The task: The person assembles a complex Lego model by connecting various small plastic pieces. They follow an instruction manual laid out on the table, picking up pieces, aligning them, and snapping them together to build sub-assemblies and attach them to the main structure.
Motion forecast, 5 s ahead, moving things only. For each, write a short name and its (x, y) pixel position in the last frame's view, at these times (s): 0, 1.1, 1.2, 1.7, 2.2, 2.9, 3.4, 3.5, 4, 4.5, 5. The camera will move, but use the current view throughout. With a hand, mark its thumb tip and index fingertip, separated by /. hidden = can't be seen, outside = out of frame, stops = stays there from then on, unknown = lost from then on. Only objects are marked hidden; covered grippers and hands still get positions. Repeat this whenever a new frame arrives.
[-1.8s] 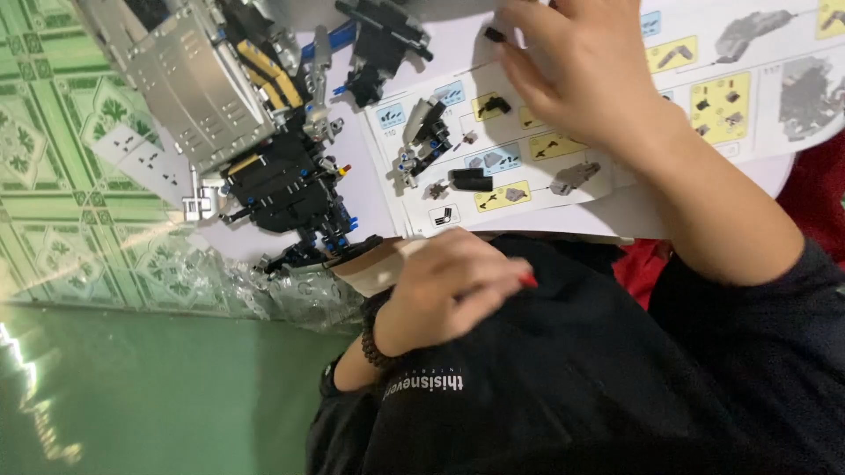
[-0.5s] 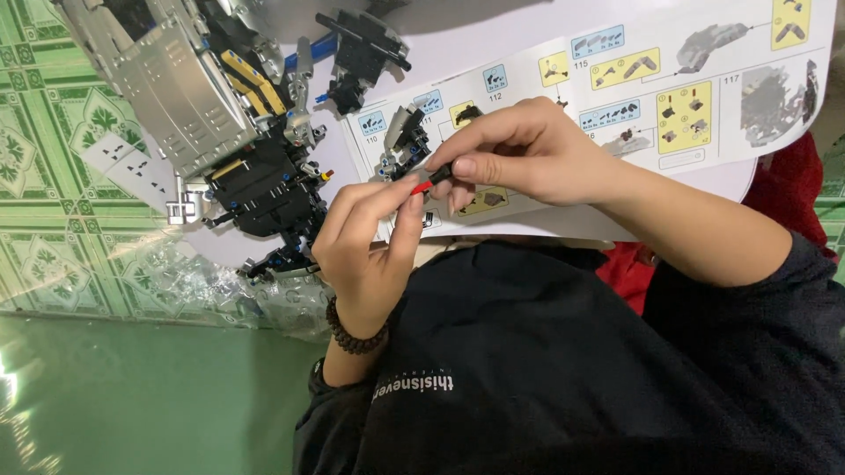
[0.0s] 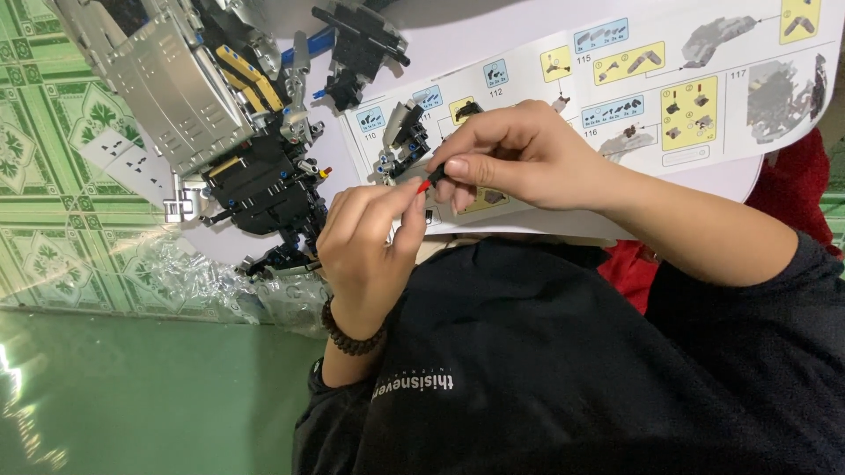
small red Lego axle pin: (424, 186) (434, 250) (435, 247) (439, 235) hidden hidden hidden hidden hidden hidden hidden
small black Lego connector: (437, 174) (436, 235) (436, 236) (443, 227) (439, 241) (495, 87) (485, 78) (480, 78) (447, 122) (445, 143) (442, 165)
small black and silver Lego sub-assembly: (403, 141) (403, 141) (403, 141) (403, 141) (403, 141) (403, 141) (403, 141) (403, 141) (392, 182) (401, 172) (399, 171)
left hand: (417, 197)/(416, 183) (439, 251)/(431, 248) (440, 250)/(431, 245) (443, 230)/(433, 247) (431, 253)/(436, 262) outside/(543, 474) (423, 205)/(406, 160) (426, 189)/(401, 156) (386, 200)/(385, 164) (383, 171)/(318, 97) (398, 185)/(295, 108)
right hand: (455, 174)/(432, 173) (445, 221)/(431, 238) (446, 225)/(427, 234) (442, 218)/(427, 223) (448, 258)/(427, 245) (484, 107)/(471, 73) (483, 101)/(472, 76) (486, 98)/(465, 73) (458, 136)/(441, 122) (441, 181)/(424, 167) (444, 183)/(430, 161)

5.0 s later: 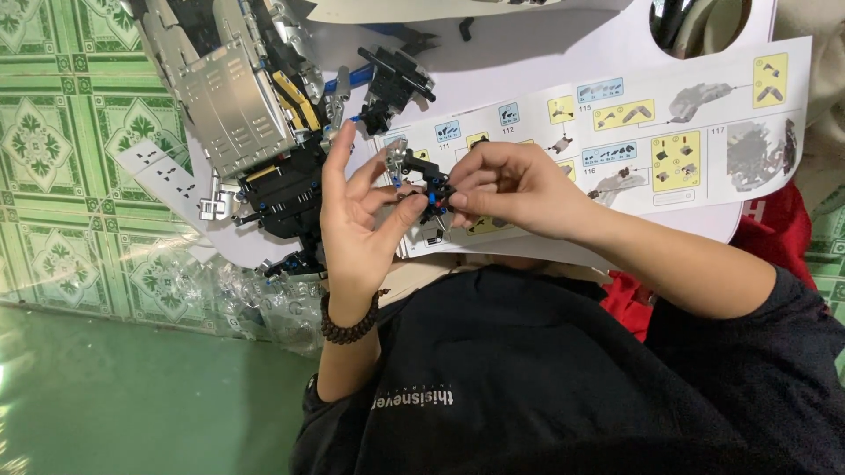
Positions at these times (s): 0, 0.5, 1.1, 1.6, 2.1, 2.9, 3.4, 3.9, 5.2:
small red Lego axle pin: hidden hidden (448, 208) (450, 212) (453, 211) (455, 206) (463, 180) hidden hidden
small black Lego connector: (463, 184) (459, 202) (467, 200) (468, 215) (472, 219) (474, 208) (472, 169) hidden hidden
small black and silver Lego sub-assembly: (425, 187) (412, 192) (411, 194) (421, 194) (425, 197) (426, 195) (424, 193) (438, 215) (443, 230)
left hand: (423, 198)/(345, 126) (404, 197)/(376, 133) (405, 207)/(378, 145) (424, 213)/(375, 146) (424, 214)/(379, 146) (425, 212)/(377, 148) (410, 205)/(396, 153) (448, 244)/(405, 194) (424, 258)/(408, 238)
right hand: (462, 203)/(451, 183) (473, 202)/(450, 177) (473, 209)/(472, 194) (474, 220)/(475, 216) (471, 227)/(480, 219) (472, 218)/(476, 207) (480, 172)/(474, 165) (480, 231)/(470, 218) (484, 227)/(458, 210)

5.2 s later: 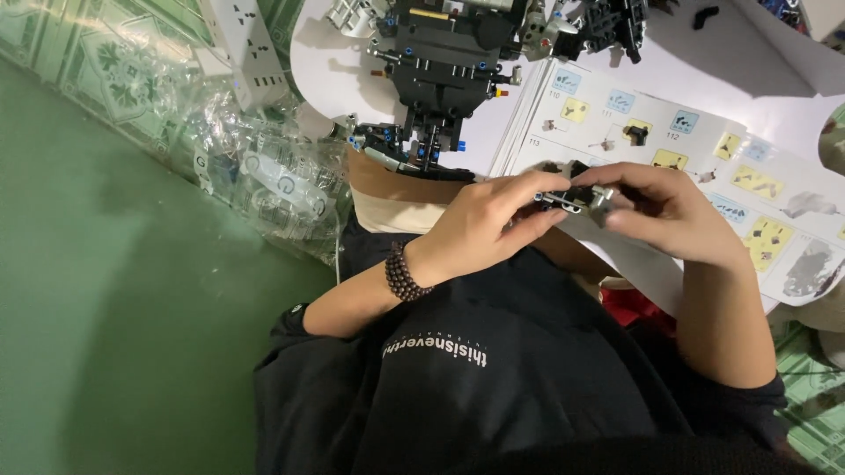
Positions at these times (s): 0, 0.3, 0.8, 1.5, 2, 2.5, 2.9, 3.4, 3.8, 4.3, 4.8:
small black and silver Lego sub-assembly: (574, 199) (573, 195) (587, 194) (584, 186) (580, 187) (582, 177) (593, 198) (608, 221) (598, 224) (611, 184) (635, 170)
left hand: (556, 218)/(564, 189) (550, 217)/(561, 163) (536, 184)/(569, 173) (555, 209)/(574, 167) (546, 200)/(571, 178) (553, 209)/(570, 167) (565, 235)/(580, 185) (577, 255)/(595, 211) (579, 260)/(594, 224) (597, 241)/(586, 182) (621, 233)/(604, 167)
right hand: (607, 221)/(584, 187) (594, 227)/(577, 189) (600, 222)/(602, 175) (607, 191)/(606, 143) (617, 190)/(608, 151) (654, 169)/(628, 144) (636, 165)/(642, 153) (644, 169)/(656, 156) (634, 173)/(646, 154) (648, 168)/(665, 144) (680, 147)/(708, 124)

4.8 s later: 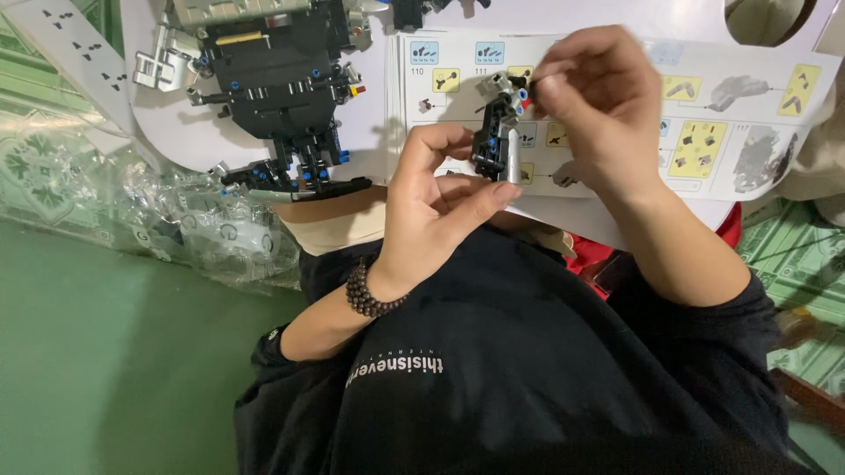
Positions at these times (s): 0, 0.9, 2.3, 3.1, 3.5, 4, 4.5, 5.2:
small red Lego axle pin: hidden (503, 171) hidden hidden hidden hidden (541, 190) hidden
small black and silver Lego sub-assembly: (499, 129) (489, 133) (476, 143) (511, 120) (515, 116) (507, 120) (540, 144) (586, 149)
large silver and black Lego car model: (252, 16) (252, 16) (252, 16) (252, 16) (296, 12) outside outside outside
left hand: (509, 197)/(471, 136) (485, 172)/(479, 151) (467, 182)/(458, 167) (256, 177)/(235, 138) (262, 173)/(268, 151) (256, 174)/(268, 136) (297, 205)/(311, 167) (294, 205)/(307, 170)
right hand: (542, 87)/(558, 55) (514, 188)/(524, 201) (501, 180)/(497, 187) (526, 119)/(520, 135) (525, 111)/(527, 130) (521, 131)/(510, 137) (554, 157)/(541, 173) (576, 151)/(570, 189)

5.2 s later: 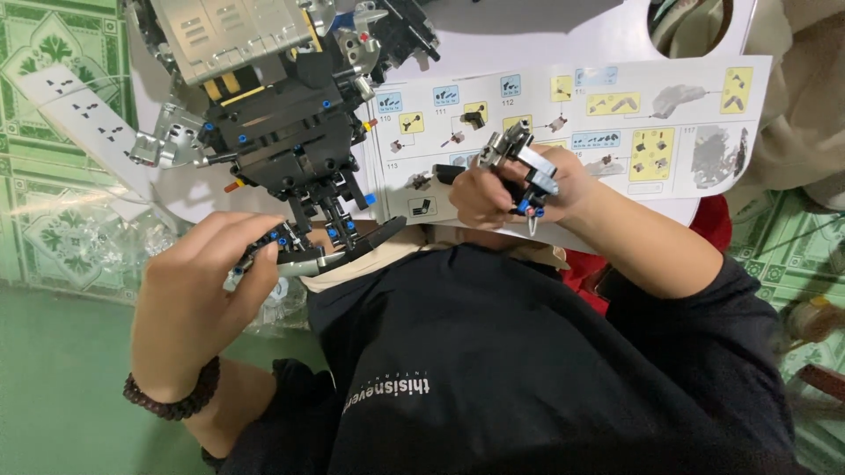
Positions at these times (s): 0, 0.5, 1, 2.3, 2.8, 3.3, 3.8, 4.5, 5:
small black and silver Lego sub-assembly: (519, 168) (494, 160) (500, 169) (472, 154) (496, 144) (518, 166) (523, 175) (511, 198) (473, 204)
large silver and black Lego car model: (251, 59) (251, 58) (255, 58) (266, 60) (271, 64) (274, 70) (274, 78) (271, 94) (273, 107)
left hand: (272, 254)/(279, 221) (275, 251)/(280, 219) (273, 253)/(280, 218) (282, 252)/(288, 215) (285, 254)/(293, 218) (290, 258)/(296, 224) (291, 259)/(298, 223) (291, 266)/(302, 232) (300, 261)/(307, 232)
right hand: (510, 171)/(514, 204) (503, 173)/(501, 171) (492, 172)/(492, 209) (482, 161)/(468, 161) (501, 161)/(494, 177) (510, 162)/(512, 211) (521, 172)/(507, 224) (514, 195)/(517, 205) (481, 191)/(480, 205)

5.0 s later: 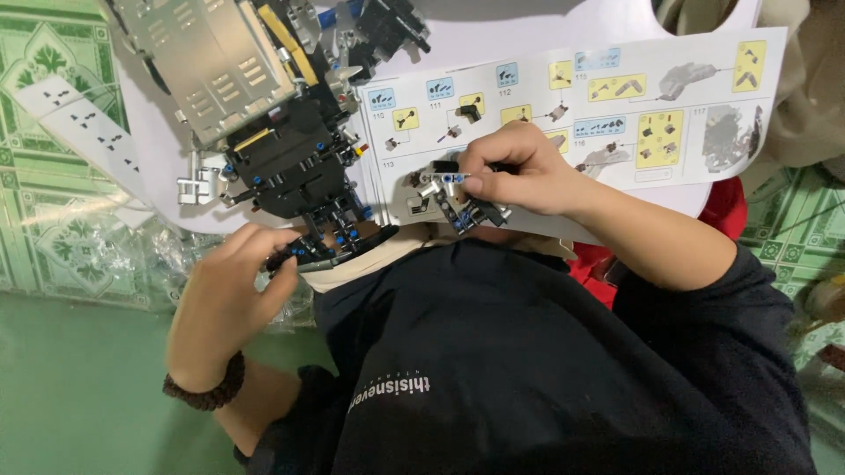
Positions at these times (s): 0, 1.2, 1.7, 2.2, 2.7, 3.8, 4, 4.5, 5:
small black and silver Lego sub-assembly: (462, 199) (413, 195) (418, 196) (425, 199) (426, 198) (407, 184) (407, 203) (408, 245) (433, 222)
left hand: (291, 266)/(295, 236) (410, 217)/(396, 158) (393, 196)/(390, 165) (385, 181)/(394, 176) (381, 177)/(405, 192) (364, 208)/(363, 154) (272, 209)/(281, 164) (402, 279)/(404, 262) (445, 269)/(431, 260)
right hand: (469, 186)/(469, 200) (441, 202)/(451, 202) (465, 186)/(438, 181) (462, 202)/(453, 214) (462, 186)/(479, 218) (446, 191)/(444, 173) (445, 208)/(444, 194) (438, 219)/(428, 205) (452, 219)/(426, 198)

